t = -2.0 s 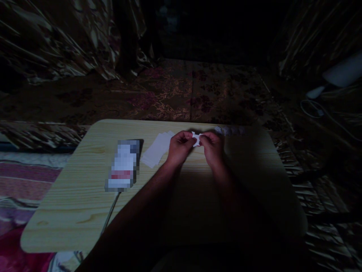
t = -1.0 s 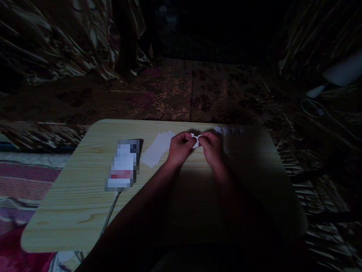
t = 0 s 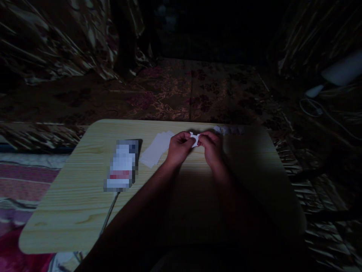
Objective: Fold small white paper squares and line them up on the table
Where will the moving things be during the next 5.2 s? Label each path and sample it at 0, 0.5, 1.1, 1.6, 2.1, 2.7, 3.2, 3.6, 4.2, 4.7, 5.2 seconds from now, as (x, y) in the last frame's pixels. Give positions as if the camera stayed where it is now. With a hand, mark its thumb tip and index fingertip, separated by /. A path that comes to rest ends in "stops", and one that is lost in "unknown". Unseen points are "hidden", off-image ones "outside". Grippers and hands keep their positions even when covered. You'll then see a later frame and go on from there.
left hand: (196, 139)/(193, 141) (198, 138)/(195, 140) (195, 138)/(193, 141) (196, 140)/(194, 141) (196, 140)/(195, 142) (197, 141)/(196, 143) (196, 141)/(195, 143) (195, 138)/(195, 141) (194, 136)/(191, 139) (191, 135)/(187, 133) (194, 136)/(190, 134)

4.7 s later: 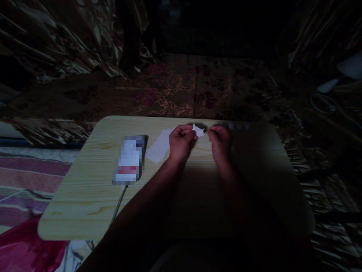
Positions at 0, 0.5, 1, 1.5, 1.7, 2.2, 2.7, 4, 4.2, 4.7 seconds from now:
left hand: (197, 131)/(193, 129) (199, 132)/(196, 131) (202, 134)/(200, 136) (202, 134)/(199, 137) (202, 134)/(200, 136) (202, 134)/(200, 136) (201, 133)/(198, 137) (202, 134)/(199, 138) (202, 134)/(200, 138) (204, 135)/(201, 138)
right hand: (208, 130)/(210, 129) (202, 131)/(200, 135) (202, 133)/(202, 134) stops

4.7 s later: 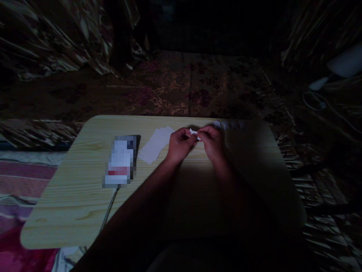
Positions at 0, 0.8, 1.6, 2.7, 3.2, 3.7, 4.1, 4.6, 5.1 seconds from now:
left hand: (198, 134)/(195, 137) (200, 137)/(196, 138) (200, 136)/(196, 137) (200, 137)/(195, 138) (200, 137)/(196, 138) (198, 136)/(195, 137) (194, 133)/(193, 136) (187, 129)/(187, 131) (190, 130)/(189, 134)

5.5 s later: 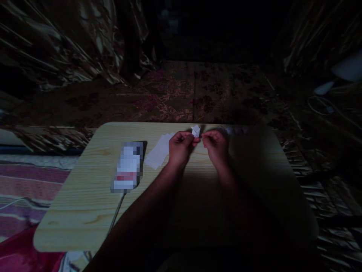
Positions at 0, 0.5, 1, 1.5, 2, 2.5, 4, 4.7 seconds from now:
small folded white paper: (196, 131) (198, 132) (199, 133) (201, 133) (200, 133) (202, 134) (256, 131) (256, 132)
left hand: (195, 135)/(191, 136) (198, 138)/(194, 137) (199, 139)/(197, 137) (201, 140)/(198, 137) (200, 141)/(199, 137) (200, 143)/(200, 138) (202, 144)/(202, 139) (202, 144)/(203, 140)
right hand: (203, 136)/(205, 135) (200, 138)/(201, 137) (198, 138)/(201, 136) (199, 138)/(202, 136) (199, 138)/(202, 136) (199, 139)/(203, 137) (256, 132)/(258, 132) (258, 135)/(257, 132)

